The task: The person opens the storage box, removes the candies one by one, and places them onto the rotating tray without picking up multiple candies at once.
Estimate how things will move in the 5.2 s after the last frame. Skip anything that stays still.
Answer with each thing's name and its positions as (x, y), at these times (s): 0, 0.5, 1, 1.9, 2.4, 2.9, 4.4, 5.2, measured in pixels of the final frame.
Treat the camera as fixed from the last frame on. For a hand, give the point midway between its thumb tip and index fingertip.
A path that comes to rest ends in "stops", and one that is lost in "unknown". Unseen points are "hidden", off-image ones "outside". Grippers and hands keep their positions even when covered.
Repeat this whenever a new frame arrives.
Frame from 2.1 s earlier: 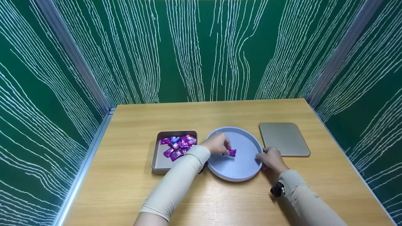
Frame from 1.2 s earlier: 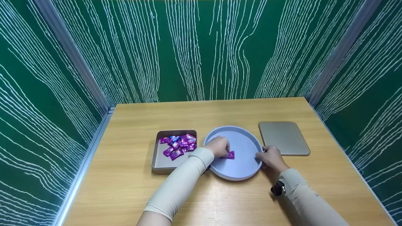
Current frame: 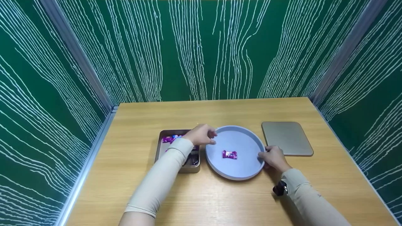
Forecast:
purple wrapped candy: (195, 159) (195, 159) (195, 159) (195, 159) (195, 159) (194, 154) (217, 141) (230, 157)
left hand: (224, 139) (211, 141) (205, 149) (203, 157) (202, 157) (201, 154) (224, 139) (236, 153)

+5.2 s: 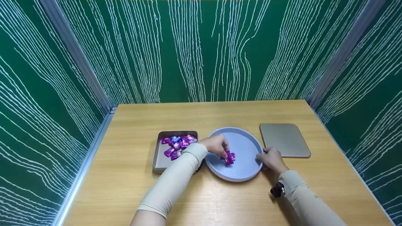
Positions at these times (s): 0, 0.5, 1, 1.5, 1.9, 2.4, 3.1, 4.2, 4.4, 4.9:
purple wrapped candy: (184, 142) (184, 142) (184, 142) (184, 142) (184, 142) (184, 142) (185, 142) (185, 137) (186, 132) (201, 133)
left hand: (235, 154) (233, 157) (231, 148) (213, 139) (201, 137) (194, 137) (192, 139) (195, 137) (196, 133) (210, 133)

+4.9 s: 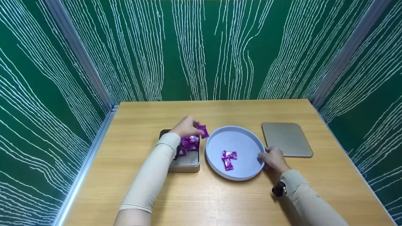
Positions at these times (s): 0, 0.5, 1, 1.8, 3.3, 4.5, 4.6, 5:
purple wrapped candy: (203, 131) (217, 145) (219, 154) stops
left hand: (212, 131) (225, 144) (227, 152) (230, 148) (203, 142) (198, 148) (198, 147) (199, 142)

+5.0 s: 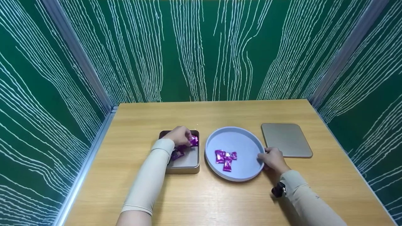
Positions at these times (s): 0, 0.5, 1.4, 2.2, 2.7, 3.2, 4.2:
purple wrapped candy: (190, 144) (198, 134) (228, 141) (227, 149) stops
left hand: (199, 143) (206, 135) (237, 141) (235, 147) (227, 143) (207, 141) (187, 153)

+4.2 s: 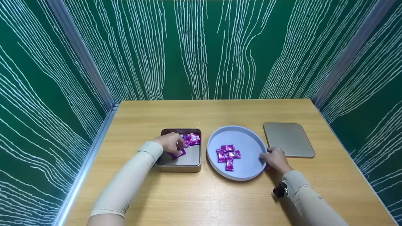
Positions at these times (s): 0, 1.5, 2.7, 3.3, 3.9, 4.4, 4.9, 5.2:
purple wrapped candy: (178, 153) (180, 146) (216, 137) (228, 144) (226, 150) stops
left hand: (188, 151) (189, 146) (224, 138) (235, 145) (236, 148) (236, 143) (218, 136) (203, 137)

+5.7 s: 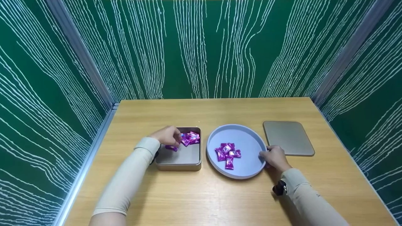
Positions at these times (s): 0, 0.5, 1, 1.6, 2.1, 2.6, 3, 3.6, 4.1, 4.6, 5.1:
purple wrapped candy: (172, 148) (172, 148) (173, 149) (174, 149) (181, 142) (200, 136) (215, 135) (222, 145) (224, 148) (216, 145) (216, 145)
left hand: (188, 143) (183, 147) (182, 148) (182, 149) (191, 142) (210, 136) (224, 137) (230, 144) (234, 148) (224, 136) (200, 138)

